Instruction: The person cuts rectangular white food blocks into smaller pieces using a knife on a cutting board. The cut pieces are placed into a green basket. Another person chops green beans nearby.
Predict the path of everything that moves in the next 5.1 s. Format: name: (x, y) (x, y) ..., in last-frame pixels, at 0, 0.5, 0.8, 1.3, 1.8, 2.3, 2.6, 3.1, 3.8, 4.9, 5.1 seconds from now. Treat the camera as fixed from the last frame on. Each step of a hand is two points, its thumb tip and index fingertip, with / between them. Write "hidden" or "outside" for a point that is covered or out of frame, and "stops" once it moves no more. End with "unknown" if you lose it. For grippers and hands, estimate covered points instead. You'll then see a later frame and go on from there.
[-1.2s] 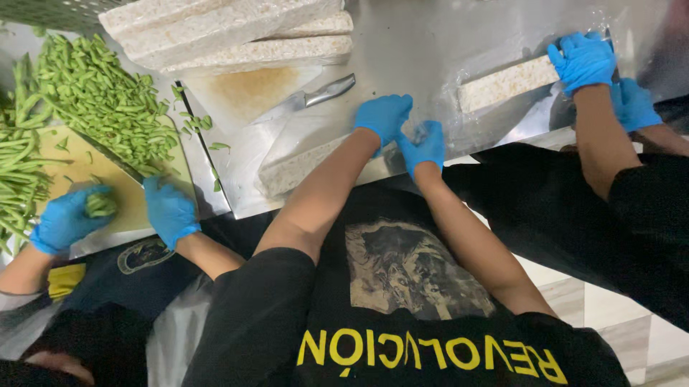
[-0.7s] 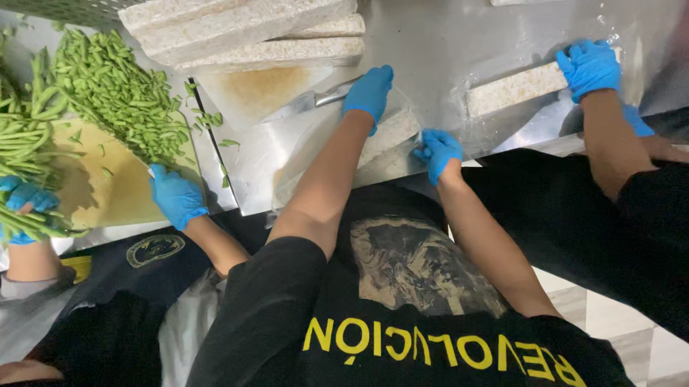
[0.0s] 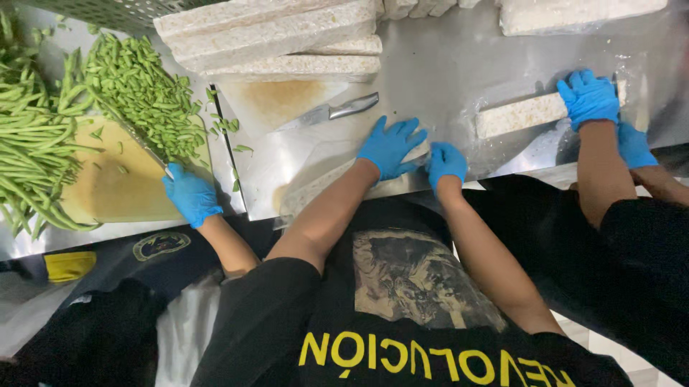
long white tempeh block: (353, 176) (355, 172) (357, 168) (345, 157) (337, 167) (339, 168) (338, 164) (336, 165) (338, 161) (344, 159) (344, 155)
steel-handled knife: (328, 112) (328, 112) (330, 113) (402, 102) (423, 159) (413, 148) (410, 152) (406, 148) (402, 149) (391, 162) (390, 156)
clear plastic wrapper: (353, 174) (353, 167) (355, 162) (353, 155) stops
left hand: (420, 165)/(425, 131) (406, 170)/(414, 129) (376, 179)/(362, 148) (355, 173)/(338, 139) (402, 151)/(399, 125) (393, 144)/(392, 128) (387, 138)/(387, 129) (379, 139)/(381, 127) (372, 141)/(374, 130) (365, 147)/(365, 135) (360, 150)/(358, 140)
right hand: (434, 146)/(434, 144) (437, 155)/(442, 149) (355, 124)/(345, 111) (409, 131)/(417, 126) (425, 177)/(432, 176) (419, 169)/(424, 168) (417, 173)/(423, 173) (412, 170)/(418, 170) (409, 172)/(416, 171) (399, 178)/(404, 178) (399, 177)/(405, 177)

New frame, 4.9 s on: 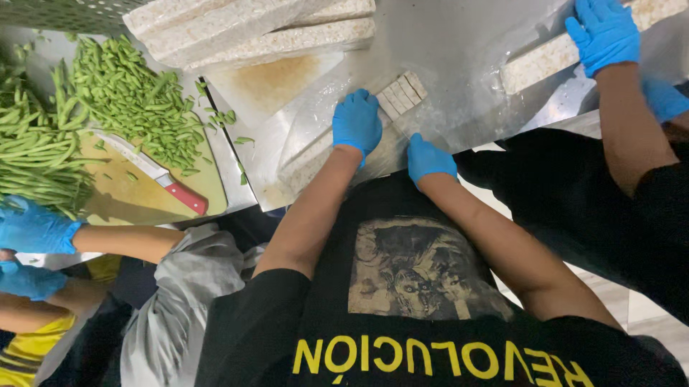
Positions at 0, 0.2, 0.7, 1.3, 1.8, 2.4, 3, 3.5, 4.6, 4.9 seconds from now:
long white tempeh block: (351, 134) (351, 129) (350, 127) (350, 131) (356, 123) (368, 111) (370, 110) (373, 109) stops
steel-handled knife: (402, 131) (400, 125) (392, 131) (389, 144) (391, 132) (396, 130) (392, 135) (393, 138) (386, 139) (387, 140)
left hand: (372, 118)/(370, 105) (366, 123)/(363, 111) (361, 119)/(360, 109) (362, 124)/(355, 113) (354, 133)/(350, 118) (366, 125)/(366, 104) (366, 122)/(362, 108) (366, 124)/(364, 111) (358, 131)/(356, 116) (360, 131)/(355, 117)
right hand: (411, 148)/(418, 147) (411, 147)/(418, 145) (404, 150)/(410, 148) (401, 164)/(404, 160) (401, 152)/(407, 151) (407, 149)/(413, 148) (408, 155)/(411, 153) (406, 156)/(410, 155) (401, 157)/(403, 152) (400, 160)/(403, 155)

